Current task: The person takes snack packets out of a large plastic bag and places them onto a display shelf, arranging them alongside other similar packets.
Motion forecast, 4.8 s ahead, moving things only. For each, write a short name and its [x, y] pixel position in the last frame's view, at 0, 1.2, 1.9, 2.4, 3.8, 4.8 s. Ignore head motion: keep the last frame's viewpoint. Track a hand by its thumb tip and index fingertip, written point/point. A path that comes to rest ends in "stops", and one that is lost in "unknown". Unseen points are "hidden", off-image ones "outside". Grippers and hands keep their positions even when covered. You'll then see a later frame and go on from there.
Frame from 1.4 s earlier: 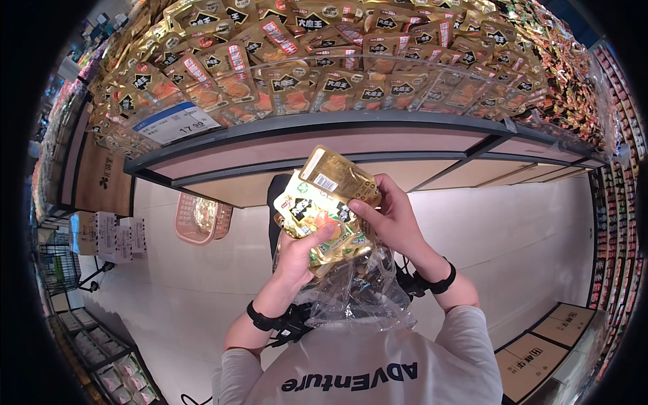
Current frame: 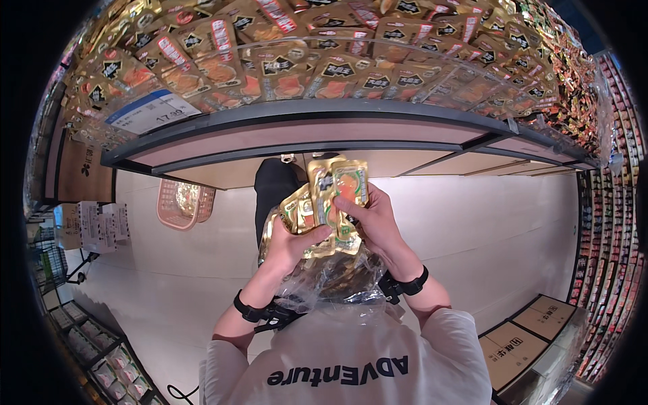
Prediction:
bunch of gold snack packets: [304, 215] [301, 214] [291, 200] [291, 196] [287, 216] [303, 207]
gold snack packet: hidden hidden [318, 206] [324, 197] outside hidden
left hand: [330, 226]/[324, 205] [319, 225]/[314, 205] [303, 218]/[304, 201] [313, 217]/[311, 202] [294, 212]/[291, 205] [305, 215]/[307, 204]
right hand: [338, 201]/[336, 187] outside [324, 228]/[325, 209] [328, 219]/[329, 187] unknown

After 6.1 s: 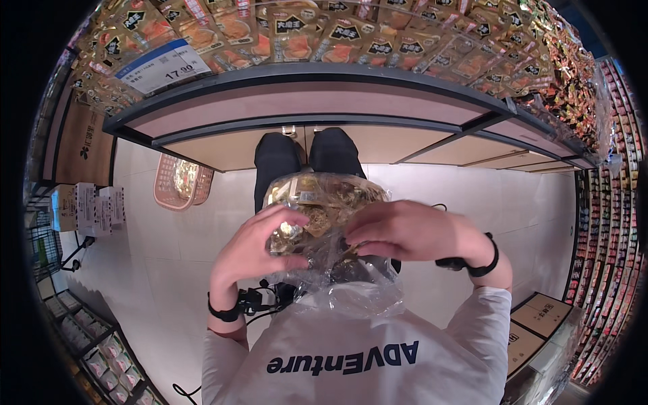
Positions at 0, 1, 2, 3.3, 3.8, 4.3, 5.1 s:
large clear plastic bag of snacks: [329, 231] [321, 235] [319, 235] [321, 237] [343, 259] stops
thick stack of gold snack packets: hidden [337, 245] [332, 247] [348, 244] [345, 232] [344, 236] [330, 223]
left hand: [303, 262]/[304, 223] [251, 269]/[242, 270] [258, 275]/[246, 277] [257, 264]/[246, 264] [326, 266]/[316, 224] [341, 276]/[325, 223] [326, 269]/[342, 221]
right hand: [367, 257]/[353, 244] [388, 281]/[371, 266] [355, 257]/[340, 237] [369, 256]/[358, 237] [359, 245]/[370, 229] [352, 258]/[350, 221] [338, 257]/[327, 204]

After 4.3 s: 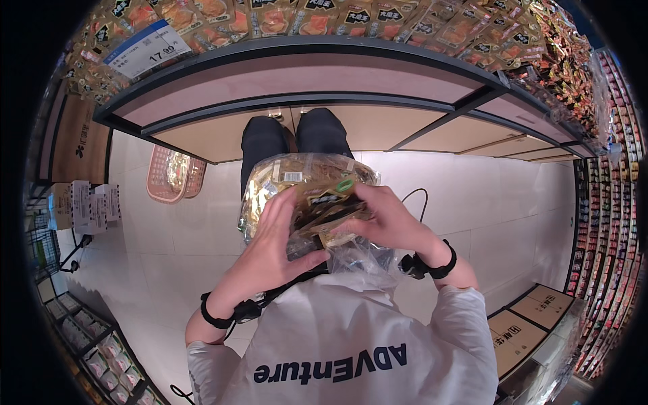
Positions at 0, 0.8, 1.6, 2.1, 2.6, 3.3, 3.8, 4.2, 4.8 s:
thick stack of gold snack packets: [326, 208] [310, 193] [310, 214] [270, 205] [267, 190] [267, 192] [266, 187] [250, 177] [259, 182]
gold snack packet: hidden hidden hidden hidden hidden [319, 153] [349, 148] [310, 211] [320, 210]
left hand: [324, 253]/[305, 194] [306, 242]/[324, 192] [331, 252]/[329, 211] [279, 215]/[272, 183] [295, 214]/[284, 182] [310, 225]/[297, 190] [309, 219]/[299, 184] [289, 217]/[285, 186] [287, 213]/[286, 187]
right hand: [336, 233]/[332, 191] [318, 230]/[306, 172] [333, 255]/[325, 184] [319, 257]/[322, 174] [309, 245]/[328, 184] [336, 185]/[342, 176] [354, 187]/[357, 172] [344, 236]/[336, 211] [331, 218]/[337, 190]

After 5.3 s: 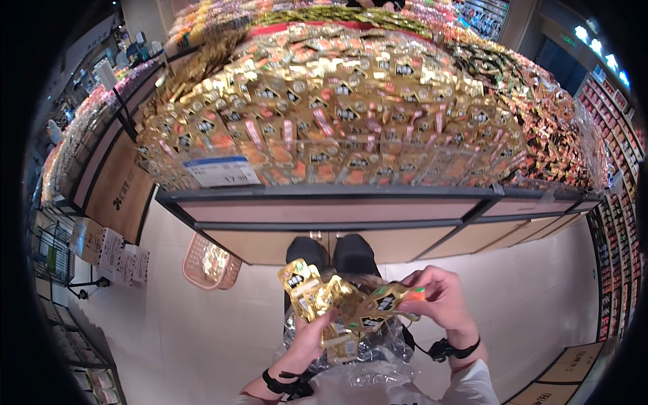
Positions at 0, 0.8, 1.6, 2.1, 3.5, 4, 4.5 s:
thick stack of gold snack packets: [312, 292] [310, 287] [307, 286] [305, 286] [316, 284] [309, 284] [290, 263]
gold snack packet: hidden hidden [356, 270] [357, 277] [426, 65] hidden hidden
gold snack packet: hidden hidden hidden hidden [364, 308] [357, 294] [351, 280]
left hand: [334, 313]/[329, 300] [337, 311]/[332, 296] [325, 301]/[323, 276] [331, 298]/[323, 279] [345, 314]/[338, 292] [340, 311]/[335, 292] [330, 287]/[316, 262]
right hand: [402, 309]/[413, 295] [363, 283]/[354, 265] [354, 295]/[357, 279] [365, 281]/[358, 280] [439, 95]/[451, 69] [272, 52]/[282, 32] [351, 303]/[351, 258]

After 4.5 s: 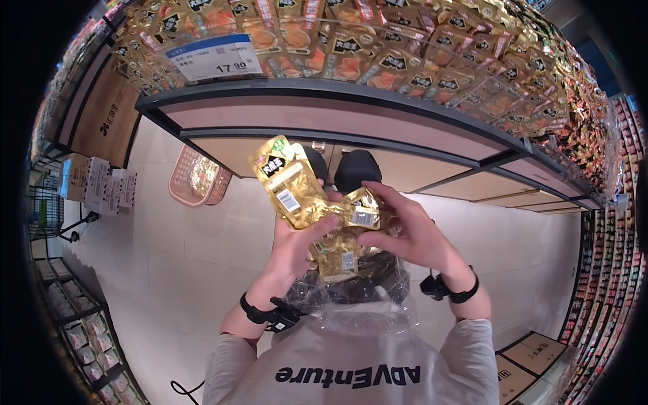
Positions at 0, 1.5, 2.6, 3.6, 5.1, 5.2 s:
thick stack of gold snack packets: [290, 184] [287, 194] [305, 200] [268, 188] [283, 186] [288, 179]
gold snack packet: [356, 211] [345, 222] hidden hidden hidden hidden
gold snack packet: hidden hidden hidden [333, 216] [337, 199] [344, 193]
left hand: [335, 218]/[320, 185] [316, 223]/[314, 201] [337, 238]/[332, 213] [310, 205]/[296, 183] [306, 209]/[310, 198] [301, 208]/[309, 200]
right hand: [361, 242]/[365, 185] [372, 251]/[358, 228] unknown

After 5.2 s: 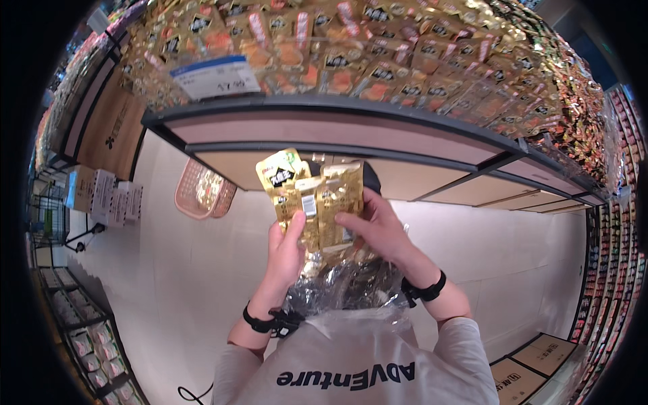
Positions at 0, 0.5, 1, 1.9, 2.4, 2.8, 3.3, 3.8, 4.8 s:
thick stack of gold snack packets: [288, 188] [280, 186] [284, 194] [323, 191] [319, 195] [295, 190] [312, 197] [326, 215] [305, 197]
gold snack packet: [340, 200] [356, 192] [542, 43] hidden hidden hidden hidden hidden hidden
gold snack packet: hidden hidden hidden hidden [354, 212] [334, 247] [341, 223] [353, 234] [360, 201]
left hand: [299, 215]/[308, 208] [289, 208]/[302, 199] [287, 207]/[300, 203] [332, 219]/[339, 210] [322, 226]/[328, 213] [302, 210]/[308, 201] [316, 228]/[321, 214] [322, 240]/[329, 226] [300, 216]/[315, 204]
right hand: [336, 219]/[335, 194] [357, 206]/[353, 183] [544, 55]/[561, 35] [379, 225]/[381, 193] [362, 222]/[367, 215] [361, 255]/[367, 249] [355, 245]/[339, 207] [359, 224]/[357, 193] [384, 200]/[387, 195]

